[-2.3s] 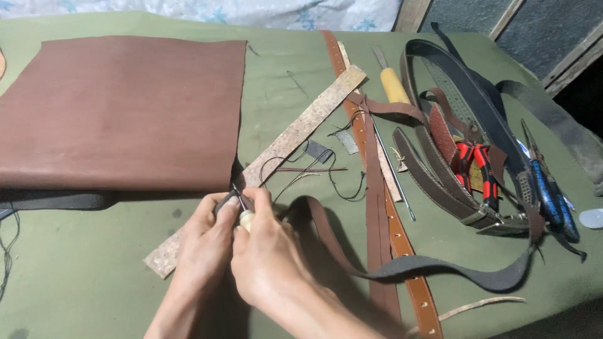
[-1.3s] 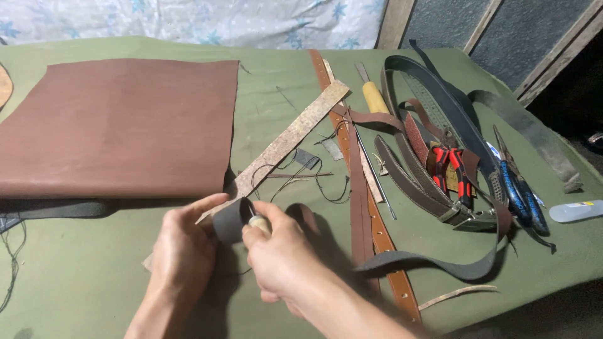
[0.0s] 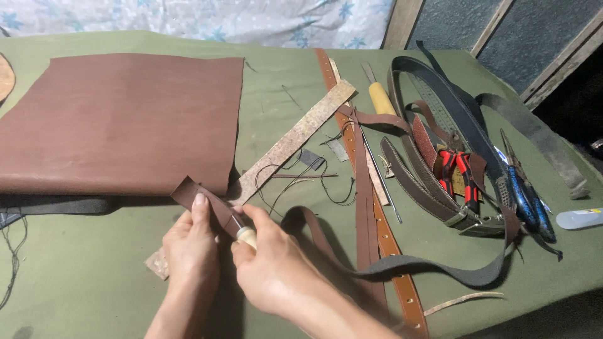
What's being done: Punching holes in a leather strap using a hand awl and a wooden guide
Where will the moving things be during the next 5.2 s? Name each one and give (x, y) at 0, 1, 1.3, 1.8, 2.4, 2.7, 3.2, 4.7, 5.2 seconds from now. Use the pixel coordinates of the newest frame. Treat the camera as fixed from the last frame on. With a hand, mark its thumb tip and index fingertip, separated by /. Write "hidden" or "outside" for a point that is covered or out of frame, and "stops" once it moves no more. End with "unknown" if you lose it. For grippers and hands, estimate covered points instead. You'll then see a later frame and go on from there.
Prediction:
wooden-handled awl: (245, 234) (238, 242) (251, 248) (252, 244) (266, 205) (265, 218) (281, 186) (289, 192) (288, 193)
long brown leather strap with dark underside: (382, 268) (380, 266) (387, 267) (386, 264) (388, 263) (388, 263) (384, 252) (368, 210) (368, 210)
left hand: (200, 198)/(221, 213) (197, 195)/(217, 225) (199, 195)/(216, 231) (196, 193)/(216, 226) (192, 197)/(222, 209) (180, 204)/(207, 211) (183, 211)/(196, 202) (231, 213)/(200, 238) (231, 214)/(225, 214)
right hand: (242, 245)/(239, 209) (230, 237)/(250, 260) (240, 262)/(253, 250) (243, 253)/(249, 255) (239, 224)/(247, 228) (245, 239)/(258, 243) (265, 202)/(289, 216) (268, 208)/(279, 211) (268, 207)/(279, 212)

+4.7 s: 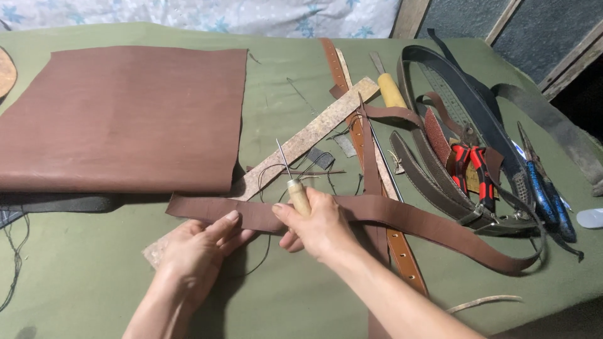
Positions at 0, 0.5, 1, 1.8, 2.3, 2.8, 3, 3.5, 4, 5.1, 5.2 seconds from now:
wooden-handled awl: (295, 189) (294, 191) (299, 195) (245, 231) (244, 225) stops
left hand: (235, 211)/(203, 238) (235, 212)/(229, 212) (227, 206)/(226, 206) (229, 208)/(230, 210) (229, 210)/(219, 215) (228, 210)/(217, 216) (228, 210)/(219, 214) (229, 211)/(216, 217) (228, 212)/(207, 226) (216, 213)/(211, 220) (213, 212)/(214, 219)
right hand: (273, 207)/(285, 210) (273, 206)/(284, 211) (280, 211)/(282, 203) (249, 233)/(242, 214) (247, 228)/(243, 214) (246, 227)/(240, 220) (245, 227)/(239, 224) (246, 229)/(240, 222) (247, 225)/(241, 221) (245, 231)/(235, 227) (244, 233)/(236, 227)

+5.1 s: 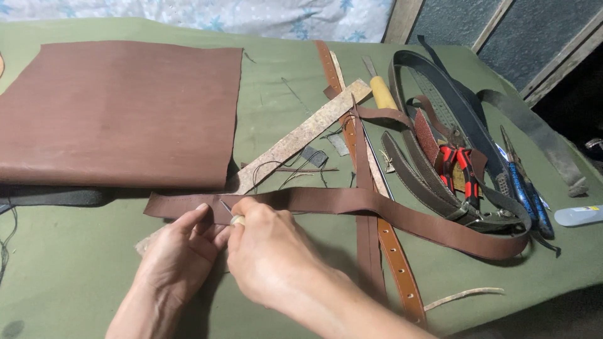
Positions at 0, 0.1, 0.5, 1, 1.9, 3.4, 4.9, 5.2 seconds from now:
wooden-handled awl: (236, 219) (237, 220) (236, 221) (250, 265) (255, 225) (263, 231) (241, 213) (258, 221)
long brown leather strap with dark underside: (365, 200) (365, 200) (365, 200) (366, 199) (376, 209) (372, 201) stops
left hand: (209, 208)/(204, 216) (206, 207)/(207, 215) (203, 206)/(203, 217) (217, 208)/(207, 220) (232, 217)/(235, 206) (227, 205)/(224, 203) (226, 215)/(232, 219) (238, 208)/(243, 201)
right hand: (240, 224)/(230, 220) (239, 226)/(231, 221) (238, 229)/(234, 217) (228, 220)/(250, 195) (248, 217)/(242, 224) (258, 238)/(249, 209) (238, 216)/(234, 211) (246, 226)/(261, 199)

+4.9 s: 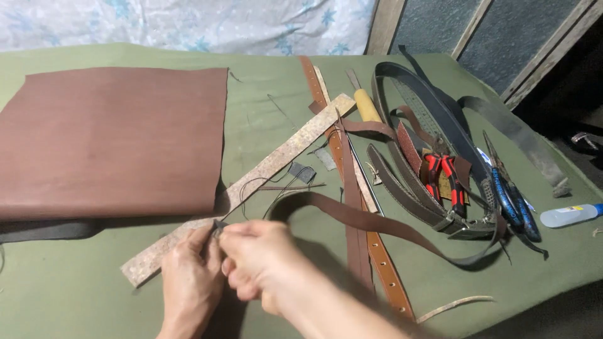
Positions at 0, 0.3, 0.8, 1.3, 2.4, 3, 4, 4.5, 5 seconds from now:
wooden-handled awl: (229, 235) (246, 244) (229, 233) (233, 240) (232, 243) (231, 244) (248, 288) (233, 248) (237, 247)
left hand: (215, 238)/(222, 240) (226, 230)/(232, 222) (227, 233)/(236, 226) (228, 229)/(233, 226) (224, 234)/(235, 229) (219, 230)/(220, 208) (218, 234)/(232, 233) (217, 243)/(219, 232) (217, 236)/(222, 230)
right hand: (225, 239)/(222, 234) (233, 251)/(247, 221) (235, 253)/(233, 234) (238, 255)/(231, 212) (231, 255)/(231, 219) (232, 257)/(224, 222) (213, 237)/(220, 237) (220, 251)/(233, 223) (232, 252)/(247, 244)

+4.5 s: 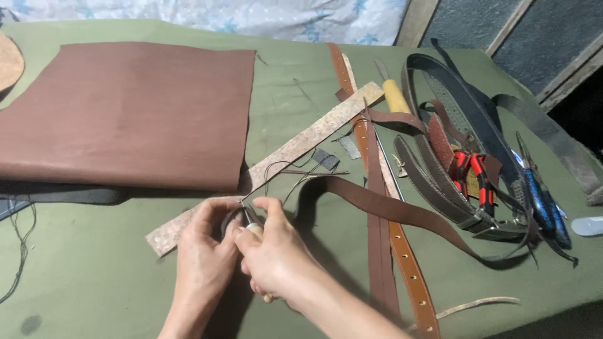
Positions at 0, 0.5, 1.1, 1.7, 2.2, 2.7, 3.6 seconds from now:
left hand: (238, 221)/(240, 210) (238, 214)/(243, 209) (237, 212)/(241, 209) (240, 207)/(241, 204) (216, 204)/(225, 195) (198, 221)/(227, 202) (201, 217)/(225, 201)
right hand: (242, 229)/(254, 203) (253, 231)/(268, 224) (256, 245)/(257, 186) (251, 224)/(264, 181) (256, 230)/(257, 205) (260, 234)/(253, 219) (252, 241)/(243, 233)

